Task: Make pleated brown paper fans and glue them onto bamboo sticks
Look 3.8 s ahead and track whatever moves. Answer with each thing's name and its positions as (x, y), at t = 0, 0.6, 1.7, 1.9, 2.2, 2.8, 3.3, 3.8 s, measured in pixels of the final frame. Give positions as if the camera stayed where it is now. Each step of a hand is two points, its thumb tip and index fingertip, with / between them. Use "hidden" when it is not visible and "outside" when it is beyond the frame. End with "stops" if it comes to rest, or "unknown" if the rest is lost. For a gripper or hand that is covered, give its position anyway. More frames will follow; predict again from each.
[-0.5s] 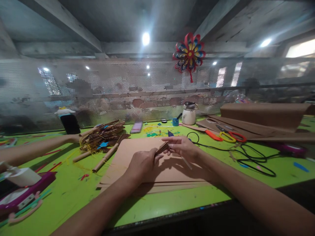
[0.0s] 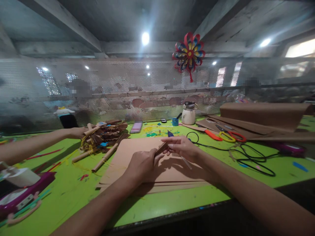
small pleated brown paper piece: (161, 149) (161, 149) (163, 153) (163, 153) (163, 154) (166, 148) (157, 143) (149, 139)
left hand: (160, 158)/(156, 153) (160, 157)/(155, 155) (163, 155)/(162, 163) (162, 158)/(162, 163) (161, 160)/(162, 164) (165, 158)/(162, 162) (162, 145)/(160, 147) (152, 140)/(151, 141)
right hand: (168, 147)/(162, 141) (166, 153)/(161, 144) (164, 151)/(167, 152) (163, 151)/(167, 152) (163, 153)/(167, 154) (168, 140)/(168, 149) (188, 124)/(189, 129) (183, 133)/(186, 137)

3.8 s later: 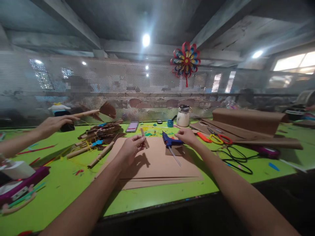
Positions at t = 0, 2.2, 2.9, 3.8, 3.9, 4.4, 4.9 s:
small pleated brown paper piece: (145, 138) (141, 138) (135, 135) (139, 133) (139, 133) (136, 132) (136, 132)
scissors with yellow and red handles: (217, 136) (204, 116) (165, 143) (163, 148) (162, 148) (160, 148) (159, 149)
left hand: (147, 139)/(146, 140) (144, 138)/(143, 139) (137, 134)/(136, 135) (141, 135)/(140, 131) (141, 135)/(140, 131) (137, 132)/(136, 129) (137, 132)/(135, 129)
right hand: (176, 134)/(178, 138) (198, 121)/(202, 113) (165, 149)/(162, 140) (159, 151)/(162, 146) (159, 152)/(162, 148) (157, 155)/(159, 148) (156, 156)/(158, 148)

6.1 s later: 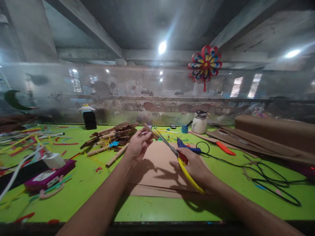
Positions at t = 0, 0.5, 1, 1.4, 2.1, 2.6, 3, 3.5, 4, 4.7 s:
small pleated brown paper piece: (151, 132) (152, 131) (151, 131) (152, 131) (152, 131) (155, 133) (156, 134) (160, 138) (161, 138) (164, 141)
left hand: (152, 134)/(149, 129) (153, 135)/(151, 130) (152, 134)/(151, 129) (153, 135)/(151, 130) (153, 134)/(151, 130) (157, 137)/(154, 132) (157, 137)/(154, 132) (162, 141)/(157, 133) (163, 141)/(157, 133) (166, 145)/(160, 136)
right hand: (172, 163)/(175, 153) (173, 163)/(175, 154) (171, 165)/(175, 154) (172, 164)/(175, 156) (171, 164)/(174, 156) (172, 163)/(174, 157) (172, 163)/(176, 161) (172, 162)/(175, 159) (172, 162)/(174, 157) (172, 162)/(174, 155)

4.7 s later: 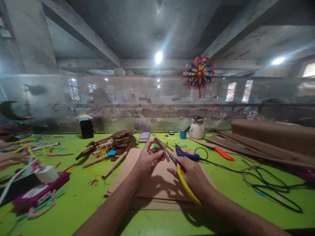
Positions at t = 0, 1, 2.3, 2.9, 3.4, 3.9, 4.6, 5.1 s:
small pleated brown paper piece: (162, 149) (159, 149) (168, 156) (169, 155) (168, 156) (167, 158) (164, 155) (164, 157)
scissors with yellow and red handles: (177, 165) (206, 147) (225, 163) stops
left hand: (164, 153)/(158, 144) (162, 154)/(161, 151) (169, 161)/(171, 160) (170, 161)/(169, 163) (167, 157)/(166, 161) (166, 155)/(166, 159) (161, 151)/(158, 154) unknown
right hand: (171, 171)/(173, 163) (201, 146)/(203, 142) (169, 155)/(171, 159) (169, 158)/(169, 160) (168, 159)/(170, 162) (169, 160)/(169, 162) (167, 162)/(169, 165) (167, 164)/(169, 167)

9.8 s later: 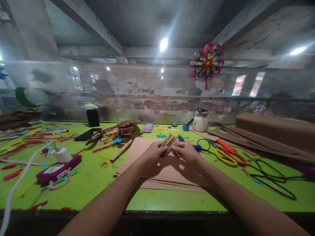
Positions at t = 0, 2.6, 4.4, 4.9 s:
left hand: (171, 148)/(170, 151) (166, 139)/(171, 139) (167, 137)/(168, 139) (163, 137)/(166, 139)
right hand: (171, 148)/(174, 153) (168, 150)/(168, 154) (252, 151)/(254, 155) (221, 152)/(221, 148)

